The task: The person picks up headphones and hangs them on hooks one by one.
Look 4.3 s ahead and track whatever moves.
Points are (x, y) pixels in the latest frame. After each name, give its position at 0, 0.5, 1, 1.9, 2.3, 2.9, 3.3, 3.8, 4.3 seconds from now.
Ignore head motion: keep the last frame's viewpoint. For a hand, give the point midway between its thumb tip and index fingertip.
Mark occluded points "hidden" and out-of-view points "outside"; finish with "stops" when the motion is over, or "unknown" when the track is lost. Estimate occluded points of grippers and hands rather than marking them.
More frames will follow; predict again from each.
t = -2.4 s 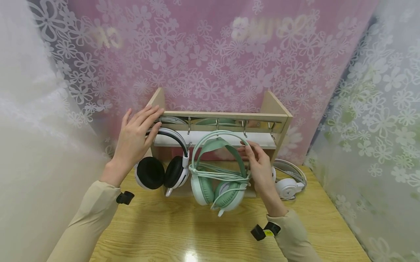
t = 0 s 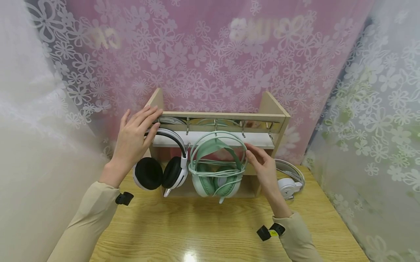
white headphones with gray cable: (287, 180) (287, 180) (287, 180) (287, 180) (287, 180) (287, 180) (279, 179) (279, 182) (280, 186)
right hand: (251, 148) (255, 148) (268, 153) (291, 164) (289, 168) (286, 174) (285, 179) (286, 183) (288, 189)

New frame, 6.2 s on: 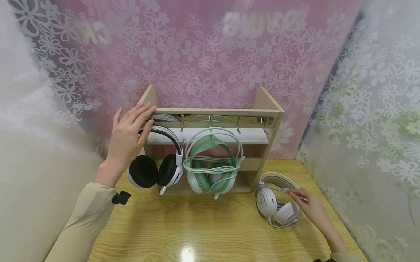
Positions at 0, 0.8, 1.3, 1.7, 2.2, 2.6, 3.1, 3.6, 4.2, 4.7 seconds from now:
right hand: (292, 192) (304, 179) (304, 182) (302, 186) (302, 188) (304, 188) (306, 189) (310, 189) (314, 190) (306, 185)

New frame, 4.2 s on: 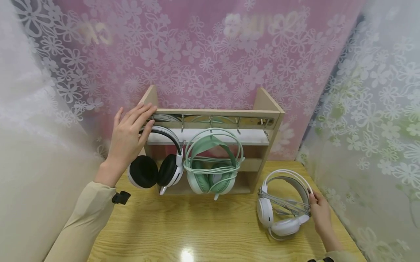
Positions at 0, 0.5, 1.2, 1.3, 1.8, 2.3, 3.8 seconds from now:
white headphones with gray cable: (283, 205) (281, 206) (280, 208) (280, 208) (278, 209) (279, 208) (283, 183)
right hand: (314, 191) (306, 186) (301, 183) (301, 183) (301, 183) (303, 183) (311, 158)

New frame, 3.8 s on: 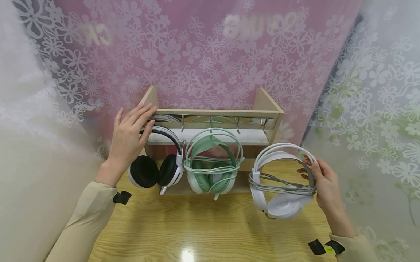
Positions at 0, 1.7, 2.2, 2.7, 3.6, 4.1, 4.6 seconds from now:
white headphones with gray cable: (282, 183) (273, 167) (272, 166) (269, 165) stops
right hand: (311, 157) (301, 141) (296, 140) (294, 140) (294, 143) (296, 144) (298, 148)

